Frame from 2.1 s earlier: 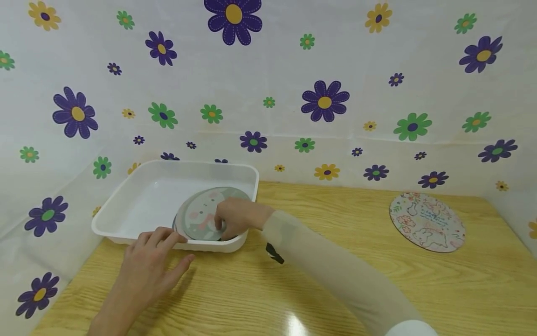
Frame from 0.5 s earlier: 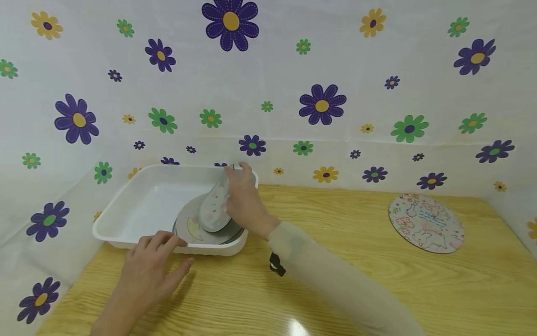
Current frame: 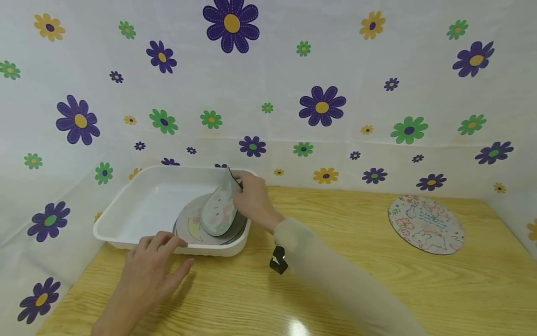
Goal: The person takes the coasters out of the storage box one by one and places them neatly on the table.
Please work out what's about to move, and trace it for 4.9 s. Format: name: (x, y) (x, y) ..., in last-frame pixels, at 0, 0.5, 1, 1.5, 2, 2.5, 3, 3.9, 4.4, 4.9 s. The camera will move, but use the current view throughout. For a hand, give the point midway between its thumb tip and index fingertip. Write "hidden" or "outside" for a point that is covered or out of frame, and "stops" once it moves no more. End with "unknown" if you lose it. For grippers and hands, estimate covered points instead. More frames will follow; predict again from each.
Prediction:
green round coaster with white bunny: (221, 207) (223, 205) (226, 203) (229, 205) (234, 208) (241, 210) (248, 210) (257, 213) (264, 213) (275, 211)
right hand: (230, 184) (237, 189) (241, 187) (246, 192) (253, 197) (261, 198) (270, 202) (279, 206) (286, 206) (297, 205)

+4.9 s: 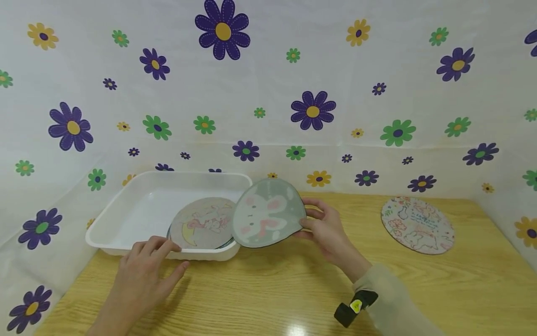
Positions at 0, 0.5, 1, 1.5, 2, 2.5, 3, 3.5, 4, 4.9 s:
green round coaster with white bunny: (268, 214) (277, 211) (284, 209) (298, 208) (311, 208) (322, 209) (332, 210) (339, 210) (345, 212) (347, 217)
right hand: (290, 208) (298, 207) (306, 206) (318, 206) (329, 207) (339, 209) (348, 211) (354, 212) (360, 213) (362, 211)

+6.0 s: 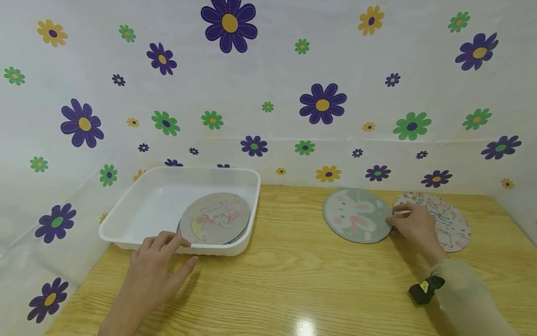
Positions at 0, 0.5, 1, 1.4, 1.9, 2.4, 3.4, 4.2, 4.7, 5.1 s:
right hand: (375, 212) (376, 213) (376, 212) (362, 208) (352, 208) (343, 210) (326, 212) (312, 213) (305, 212) (298, 211)

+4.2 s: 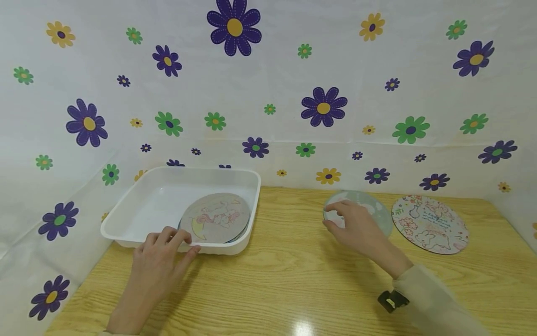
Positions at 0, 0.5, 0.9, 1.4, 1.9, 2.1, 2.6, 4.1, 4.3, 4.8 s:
right hand: (313, 214) (305, 213) (299, 212) (289, 212) (287, 213) (282, 213) (270, 214) (226, 218) (223, 219) (218, 223)

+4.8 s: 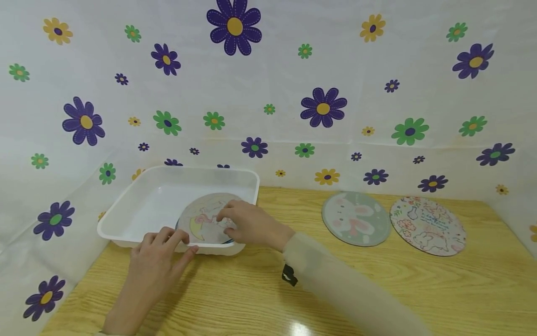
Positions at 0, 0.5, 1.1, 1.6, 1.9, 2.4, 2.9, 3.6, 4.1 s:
right hand: (217, 223) (215, 227) (214, 230) (214, 231) (215, 233) (216, 231) (214, 214) (215, 213) (228, 196)

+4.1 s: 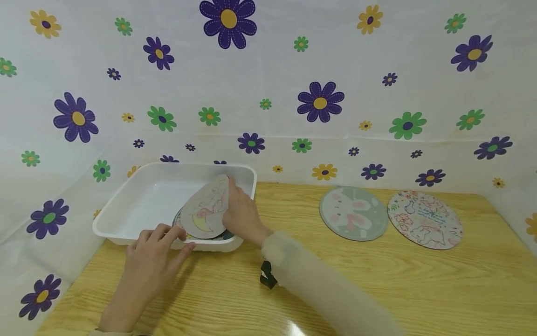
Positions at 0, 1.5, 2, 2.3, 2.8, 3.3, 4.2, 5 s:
pale pink round coaster with yellow moon: (209, 209) (210, 204) (215, 206) (214, 206) (217, 206) (223, 204) (238, 198) (248, 197)
right hand: (225, 192) (223, 193) (228, 195) (230, 196) (234, 197) (241, 195) (257, 191) (267, 191)

